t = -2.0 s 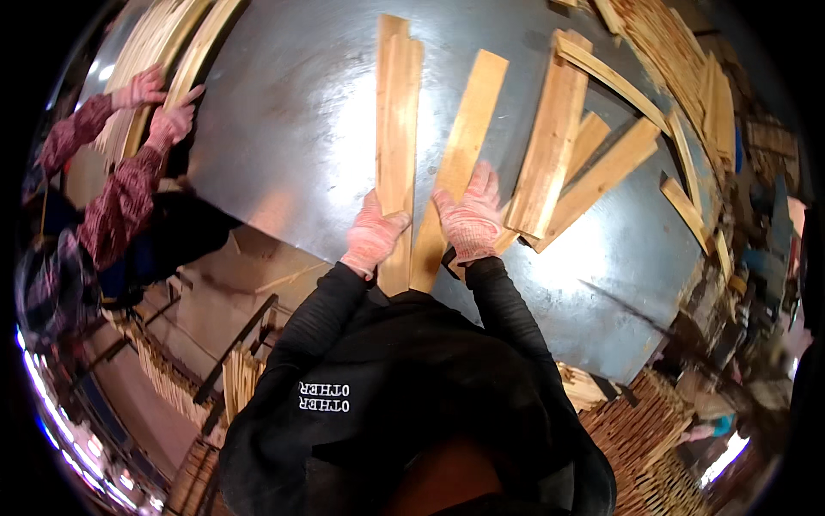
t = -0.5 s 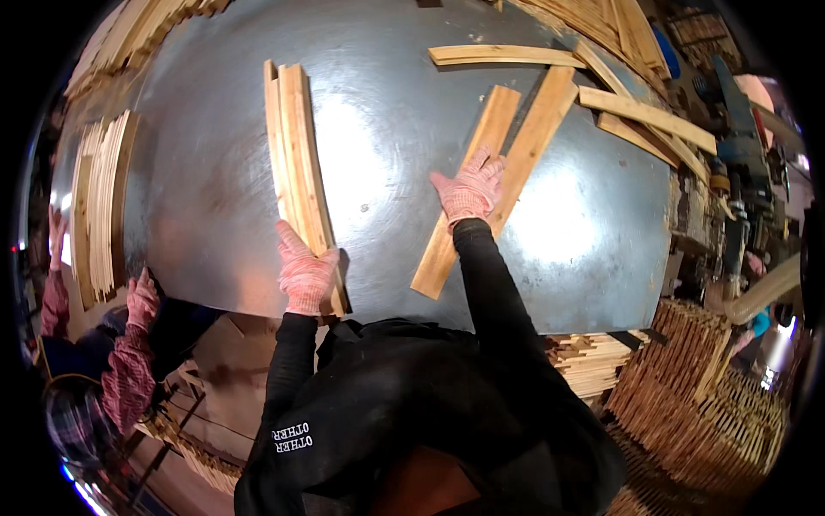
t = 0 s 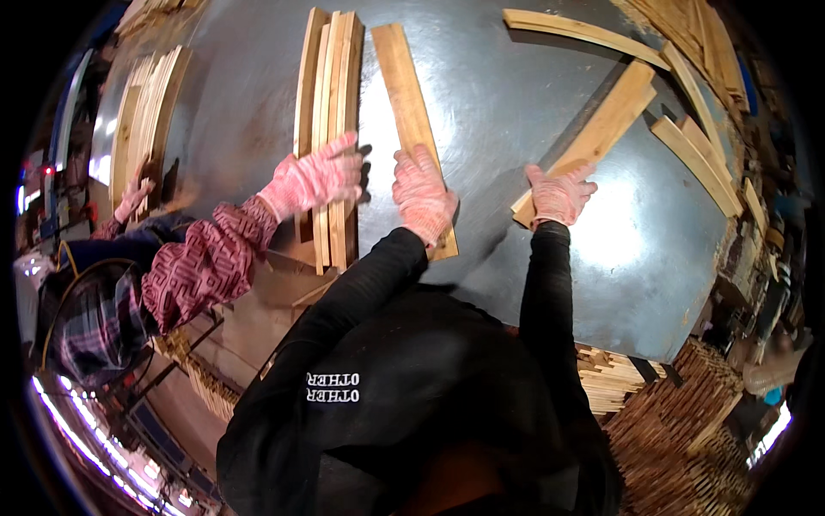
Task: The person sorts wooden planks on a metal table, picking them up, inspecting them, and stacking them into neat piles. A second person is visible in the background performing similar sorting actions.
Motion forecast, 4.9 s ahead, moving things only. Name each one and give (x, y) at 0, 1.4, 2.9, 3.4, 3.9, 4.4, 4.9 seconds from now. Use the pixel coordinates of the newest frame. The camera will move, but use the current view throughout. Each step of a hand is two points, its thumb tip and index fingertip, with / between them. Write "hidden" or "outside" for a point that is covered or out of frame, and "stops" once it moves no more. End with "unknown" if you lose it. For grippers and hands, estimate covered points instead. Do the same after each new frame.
flat wooden plank: (415, 135) (357, 101) (289, 21) hidden hidden hidden hidden
pair of wooden planks: (590, 139) (367, 114) hidden hidden hidden hidden hidden
knotty wooden plank: (586, 32) (575, 15) hidden hidden hidden hidden hidden
bunch of wooden planks: (699, 152) (699, 152) (699, 152) (704, 153) (573, 156) (545, 166) (563, 168)
left hand: (442, 189)/(410, 150) (353, 198)/(341, 178) outside (683, 148)/(672, 115) (518, 226)/(510, 202) (463, 208)/(463, 174) (495, 198)/(471, 150)
right hand: (536, 170)/(596, 169) (557, 56)/(560, 28) (674, 182)/(682, 206) (687, 150)/(695, 181) (554, 219)/(588, 190) (543, 213)/(589, 185) (598, 240)/(570, 217)

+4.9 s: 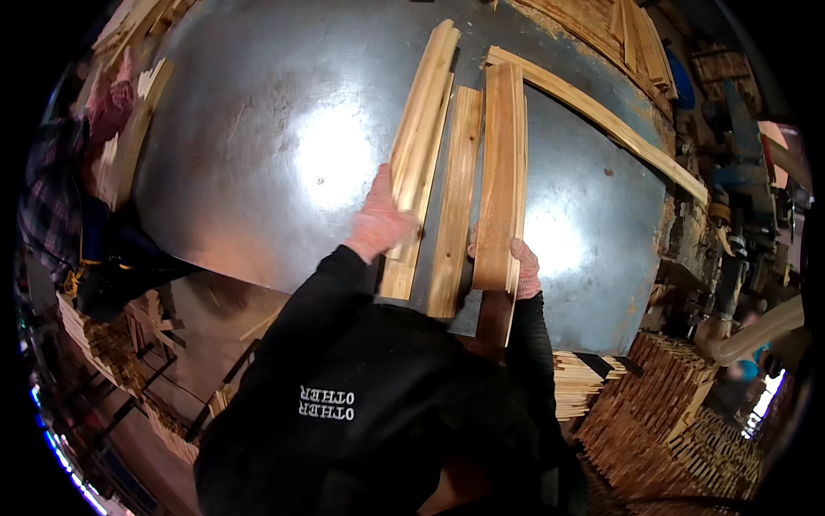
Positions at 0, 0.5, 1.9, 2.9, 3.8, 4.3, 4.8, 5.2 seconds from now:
bunch of wooden planks: (464, 174) (365, 145) (288, 110) (273, 103) (284, 117) (267, 39) stops
pair of flat wooden planks: (454, 204) (454, 204) (340, 128) (428, 60) hidden hidden hidden hidden
long wooden plank: (586, 106) (586, 106) (586, 106) hidden (314, 122) (315, 132) stops
long wooden plank: hidden hidden (553, 82) (553, 82) (409, 120) (369, 123) (392, 129) (400, 131)
pair of long wooden planks: hidden hidden hidden hidden (507, 55) (501, 56) (445, 96) (416, 130)
left hand: (406, 214)/(383, 171) (363, 197)/(349, 181) (313, 231)/(262, 198) (310, 220)/(276, 171) (309, 181)/(287, 153) (385, 193)/(386, 186) (412, 179)/(409, 176) (400, 192)/(397, 182)
right hand: (511, 241)/(483, 224) (388, 208)/(391, 196) (328, 172)/(372, 149) (433, 37)/(406, 40) (433, 172)/(402, 183) (532, 88)/(543, 55) (427, 132)/(440, 144) (452, 158)/(460, 135)

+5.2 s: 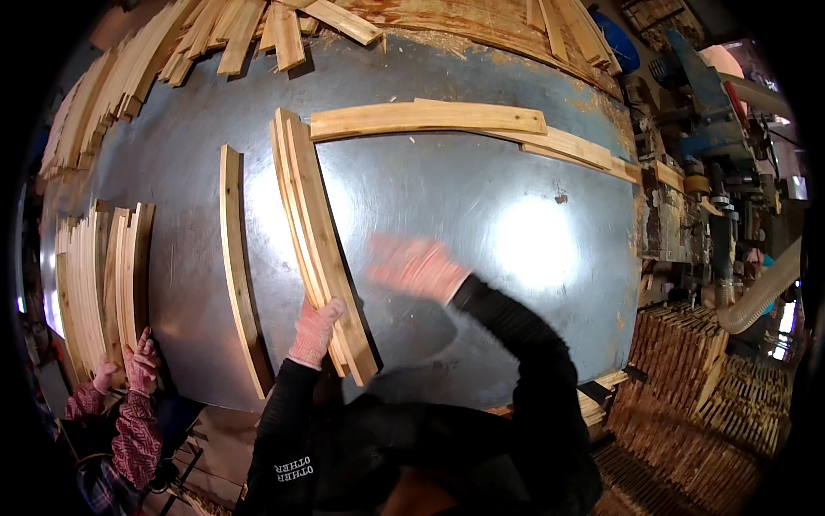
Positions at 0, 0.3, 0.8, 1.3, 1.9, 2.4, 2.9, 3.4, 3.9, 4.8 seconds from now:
long wooden plank: (237, 271) (237, 271) (241, 238) hidden hidden hidden hidden hidden hidden hidden
long wooden plank: (312, 248) (286, 256) (253, 244) (242, 276) (236, 282) (186, 239) hidden hidden hidden hidden
pair of long wooden planks: (325, 245) (300, 253) (263, 243) (253, 275) (250, 283) hidden hidden hidden hidden hidden
long wooden plank: (432, 117) (436, 115) (473, 144) (293, 263) (275, 227) (297, 93) hidden hidden hidden hidden
short wooden plank: hidden hidden (569, 239) (569, 239) (569, 239) (578, 241) (590, 101) hidden hidden hidden
reddish wooden plank: hidden hidden (563, 172) (563, 172) (563, 172) (563, 172) (391, 126) (283, 295) (300, 297) (293, 302)
light wooden plank: hidden hidden hidden hidden hidden hidden hidden (258, 261) (209, 282) (281, 304)
long wooden plank: hidden hidden hidden hidden (621, 160) (621, 160) (621, 160) (475, 136) (421, 226) (303, 315)
flat wooden plank: hidden hidden hidden hidden hidden hidden hidden (444, 246) (444, 246) (433, 332)
left hand: (334, 305)/(331, 291) (305, 327)/(285, 308) (284, 333)/(237, 310) (277, 332)/(229, 314) (279, 305)/(237, 286) (285, 183)/(268, 140) (322, 189)/(312, 140) (289, 322)/(315, 321) (235, 340)/(231, 348) (315, 345)/(312, 335)
right hand: (369, 265)/(378, 225) (496, 152)/(499, 100) (534, 211)/(542, 166) (293, 293)/(293, 277) (285, 324)/(310, 272) (539, 244)/(568, 247) (588, 198)/(613, 160) (504, 231)/(521, 174) (477, 329)/(481, 267) (426, 364)/(426, 314)

